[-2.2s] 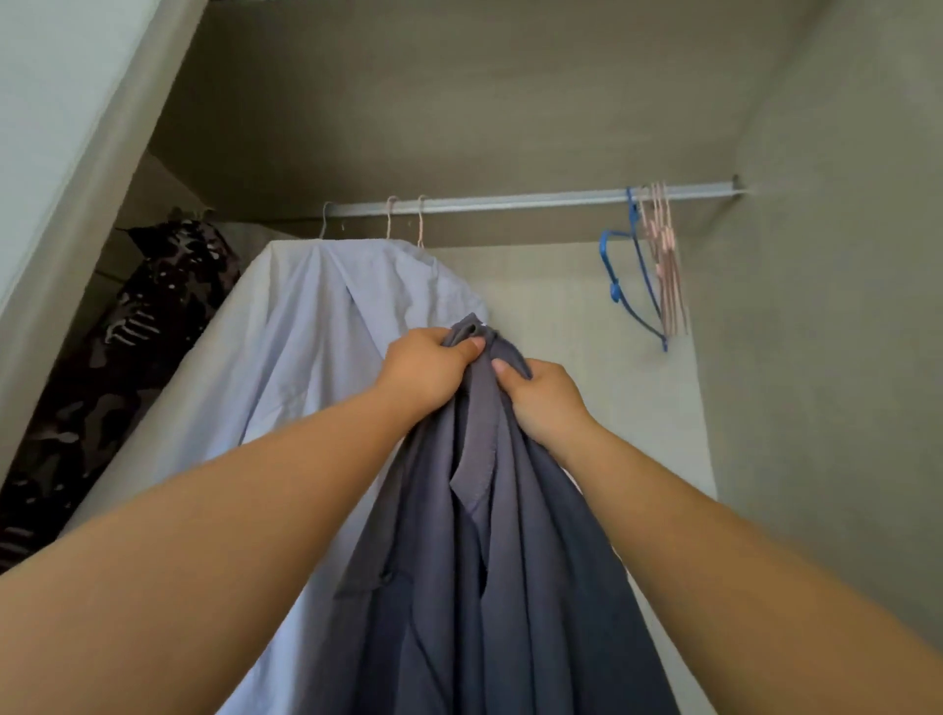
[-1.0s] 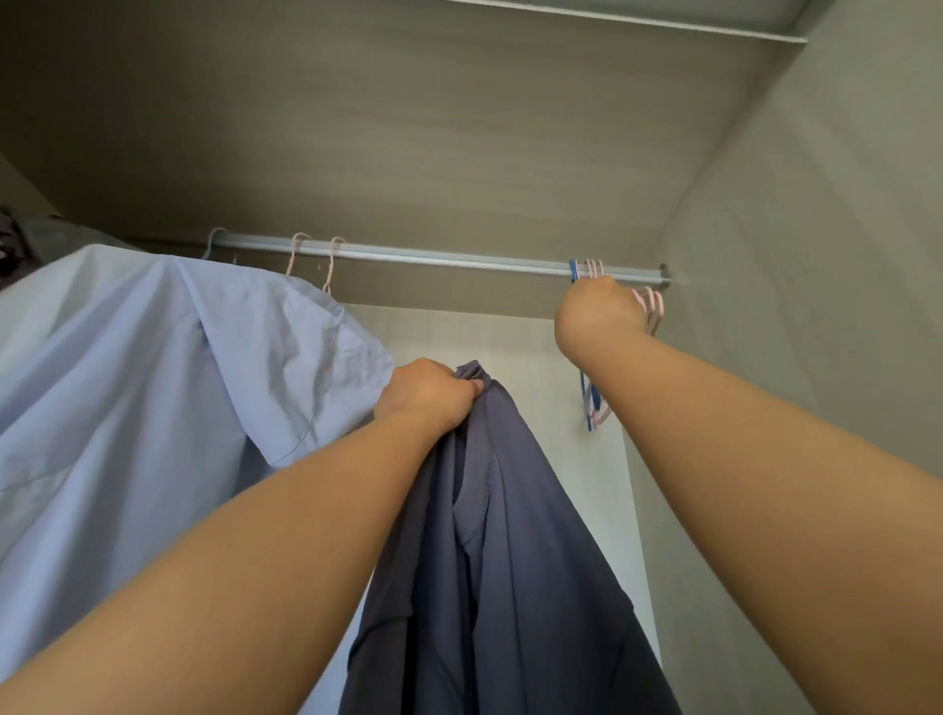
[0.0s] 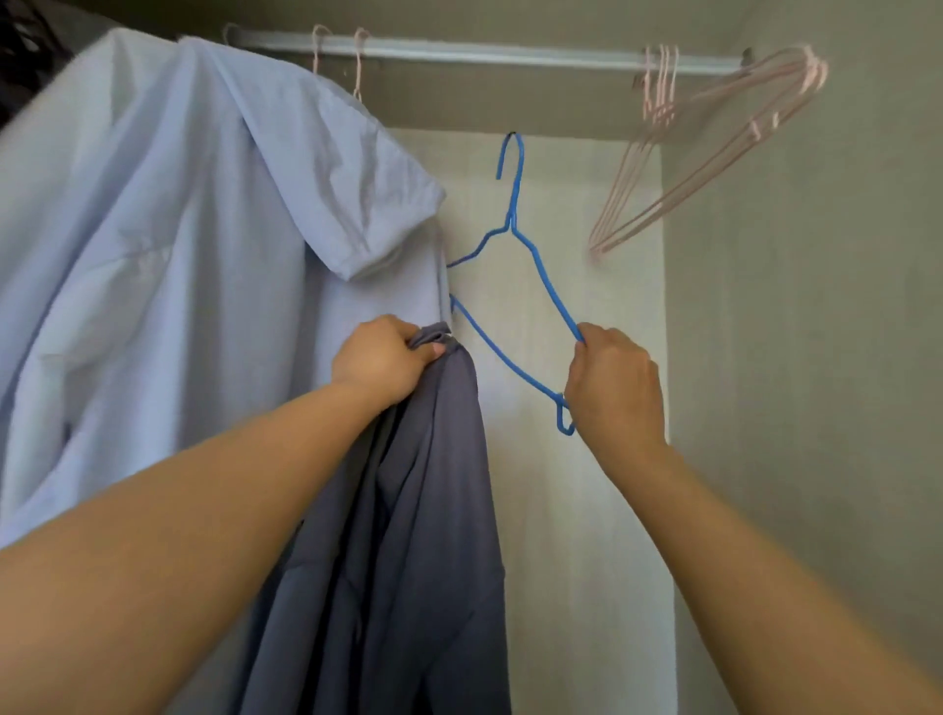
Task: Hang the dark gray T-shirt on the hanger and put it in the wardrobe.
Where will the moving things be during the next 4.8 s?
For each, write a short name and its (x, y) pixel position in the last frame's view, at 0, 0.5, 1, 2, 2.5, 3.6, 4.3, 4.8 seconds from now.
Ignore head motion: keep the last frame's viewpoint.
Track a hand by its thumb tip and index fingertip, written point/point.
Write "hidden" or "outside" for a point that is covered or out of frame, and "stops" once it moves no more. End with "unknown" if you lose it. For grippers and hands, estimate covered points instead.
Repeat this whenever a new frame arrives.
dark gray T-shirt: (413, 538) outside outside outside outside outside outside outside
blue hanger: (511, 295) (519, 502) (525, 588) (642, 681) outside outside outside outside
left hand: (440, 340)/(418, 365) (464, 491)/(446, 500) (502, 557)/(479, 546) (511, 630)/(465, 682) (404, 634)/(387, 666) (381, 646)/(371, 690) (471, 691)/(446, 701) (512, 709)/(475, 708)
right hand: (594, 351)/(582, 345) (640, 639)/(626, 621) (641, 673)/(636, 697) (667, 553)/(659, 587) (712, 645)/(698, 675) (646, 661)/(636, 701) (647, 675)/(636, 707) (623, 649)/(608, 660)

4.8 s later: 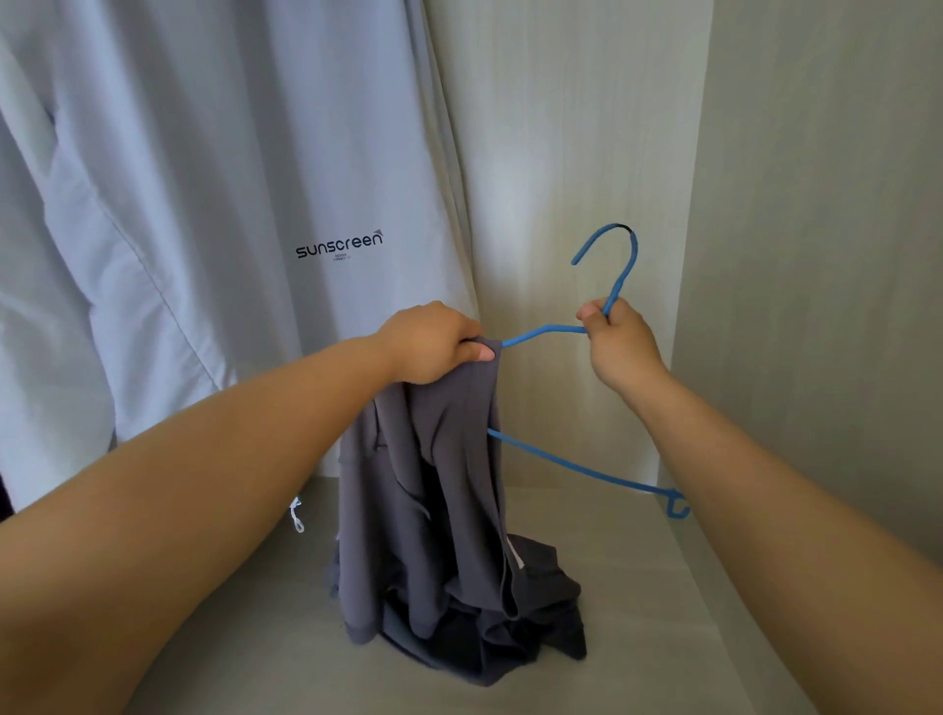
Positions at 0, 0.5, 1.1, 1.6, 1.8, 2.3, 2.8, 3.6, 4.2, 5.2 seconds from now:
dark gray T-shirt: (442, 523) (453, 505) (429, 505) (411, 514) (416, 529) (433, 523) (459, 529) (482, 557) (501, 562) (487, 492)
blue hanger: (567, 383) (534, 352) (470, 331) (417, 341) (415, 370) (425, 394) (455, 378) (440, 391) (477, 395) (494, 290)
left hand: (488, 344)/(466, 350) (500, 314)/(490, 322) (436, 298)/(437, 308) (367, 316)/(371, 314) (363, 343)/(368, 343) (396, 379)/(382, 378) (422, 363)/(425, 371) (412, 385)/(423, 383) (449, 382)/(459, 375) (398, 301)/(388, 312)
right hand: (588, 302)/(576, 314) (519, 298)/(517, 290) (517, 442)/(528, 432) (548, 501)/(542, 498) (576, 460)/(568, 460) (603, 412)/(601, 414) (558, 377)/(558, 361) (542, 381)/(550, 380) (516, 380)/(528, 400) (557, 272)/(553, 299)

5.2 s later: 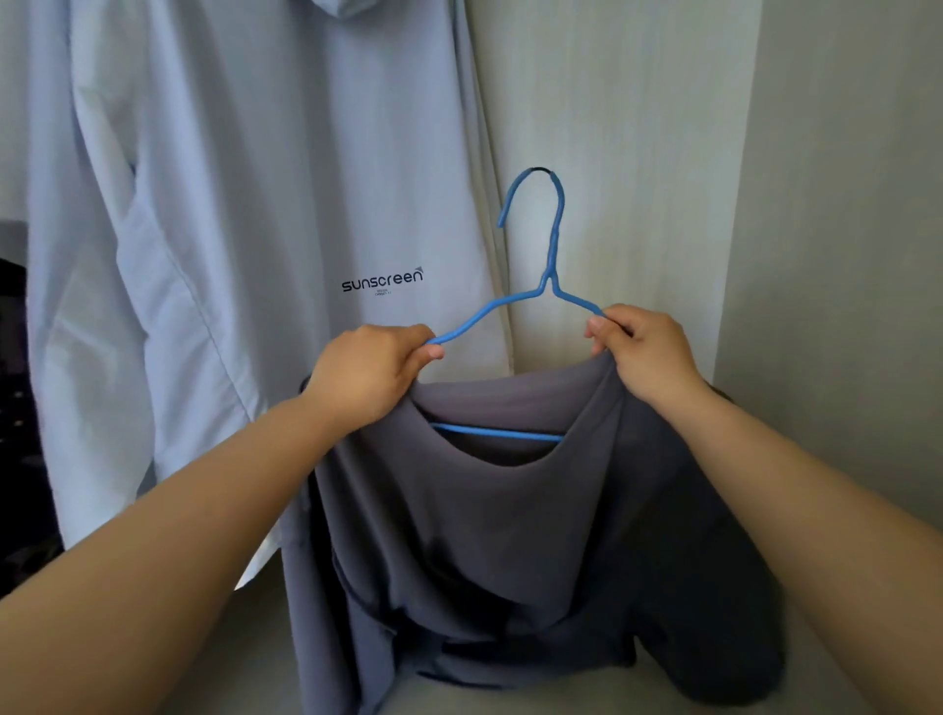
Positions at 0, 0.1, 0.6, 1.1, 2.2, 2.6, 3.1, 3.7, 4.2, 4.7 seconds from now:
dark gray T-shirt: (516, 538) (511, 534) (491, 519) (489, 508) (530, 490) (577, 470) (583, 366) (535, 287) (462, 278) (453, 136)
blue hanger: (530, 332) (530, 323) (456, 301) (440, 298) (520, 236) (565, 204) (549, 79) outside outside outside
left hand: (436, 340)/(425, 349) (427, 329)/(416, 346) (356, 323)/(356, 345) (341, 333)/(349, 343) (416, 261)/(429, 273) (451, 232)/(466, 242) (459, 159)/(442, 133) (630, 296)/(508, 156) (392, 137)/(417, 67) (392, 38)/outside
right hand: (594, 316)/(589, 343) (587, 313)/(585, 336) (683, 378)/(685, 398) (710, 366)/(700, 378) (681, 293)/(670, 317) (709, 254)/(732, 292) (697, 145)/(693, 178) outside/(547, 24) outside outside

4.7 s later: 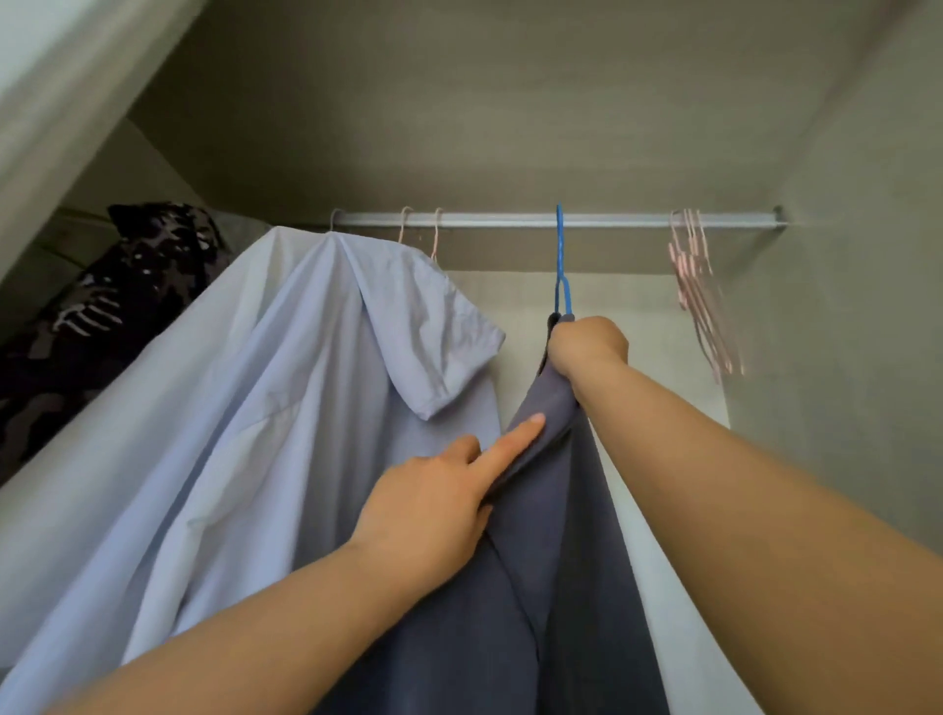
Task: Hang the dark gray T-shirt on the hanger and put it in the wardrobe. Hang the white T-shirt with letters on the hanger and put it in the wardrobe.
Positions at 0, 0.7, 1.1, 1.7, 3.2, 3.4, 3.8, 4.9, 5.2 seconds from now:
dark gray T-shirt: (530, 560) (499, 476) (475, 466) (467, 468) (439, 700) (439, 700) (439, 700) hidden hidden
blue hanger: (561, 288) (527, 247) (513, 248) (515, 263) hidden hidden hidden hidden hidden
left hand: (501, 488)/(531, 411) (447, 391)/(495, 346) (430, 406)/(469, 351) (411, 367)/(436, 319) outside outside unknown
right hand: (570, 321)/(571, 339) (522, 280)/(532, 284) (499, 273)/(505, 279) (458, 293)/(463, 294) outside outside unknown

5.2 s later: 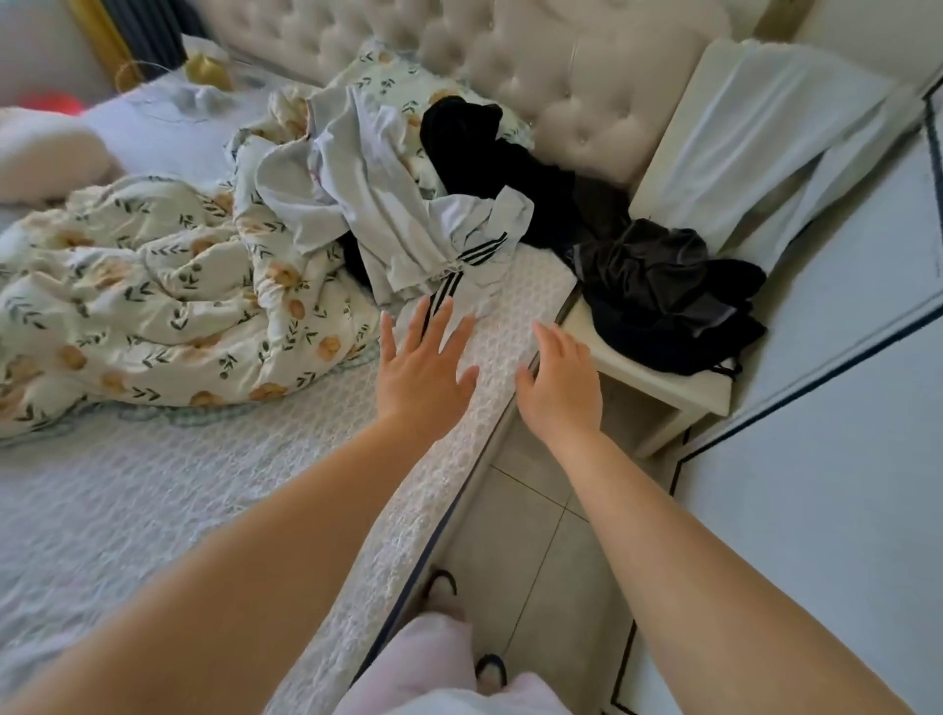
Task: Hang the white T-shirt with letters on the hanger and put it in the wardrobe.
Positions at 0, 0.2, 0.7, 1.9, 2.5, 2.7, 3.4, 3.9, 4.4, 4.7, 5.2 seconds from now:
white T-shirt with red letters: (469, 258) (469, 258) (469, 258) (469, 258) (467, 277) (471, 271) (469, 275) (475, 277) (509, 239) (527, 194) (556, 187)
left hand: (477, 358)/(467, 302) (479, 316)/(469, 267) (499, 262)/(492, 222) (449, 284)/(437, 269) (449, 301)/(435, 291) (458, 281)/(438, 284) (481, 311)/(489, 303) (495, 288)/(502, 287) (493, 205)/(496, 207) (516, 130)/(512, 141) (566, 35)/(548, 61)
right hand: (522, 357)/(540, 315) (514, 315)/(532, 280) (527, 264)/(538, 235) (494, 277)/(494, 272) (479, 294)/(480, 298) (477, 305)/(479, 309) (490, 283)/(491, 291) (515, 275)/(515, 278) (517, 205)/(519, 207) (559, 141)/(559, 144) (657, 122)/(658, 119)

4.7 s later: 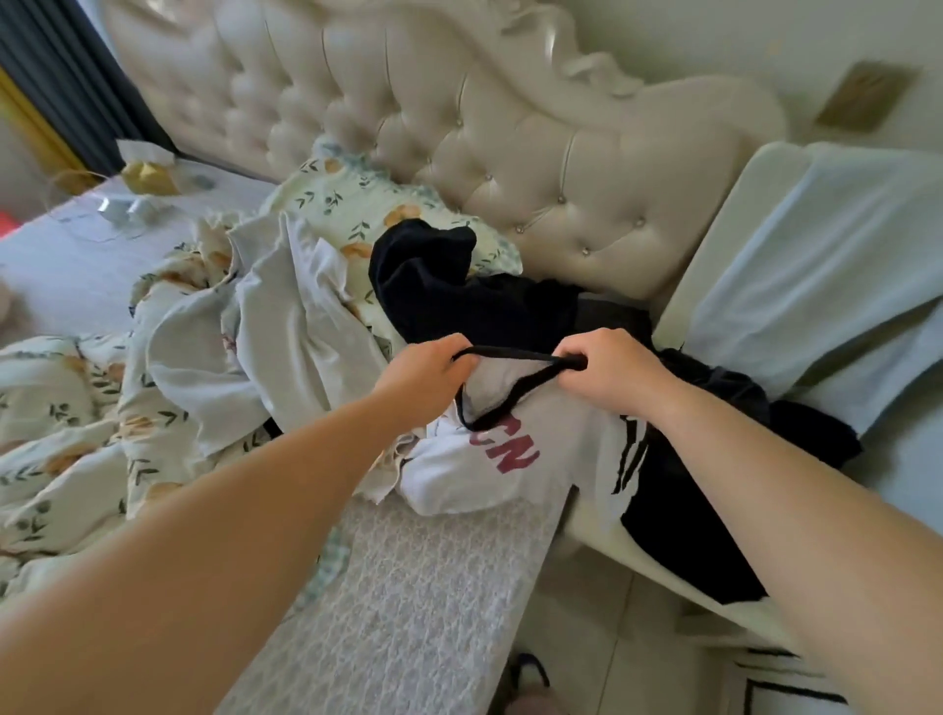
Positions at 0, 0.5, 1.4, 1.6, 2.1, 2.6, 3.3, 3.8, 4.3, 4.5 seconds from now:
white T-shirt with red letters: (501, 442) (564, 510) outside outside hidden hidden hidden hidden hidden hidden
left hand: (474, 352)/(469, 374) (541, 273)/(509, 320) (839, 536)/(741, 498) outside/(764, 661) unknown
right hand: (548, 370)/(548, 379) (731, 381)/(739, 396) outside unknown

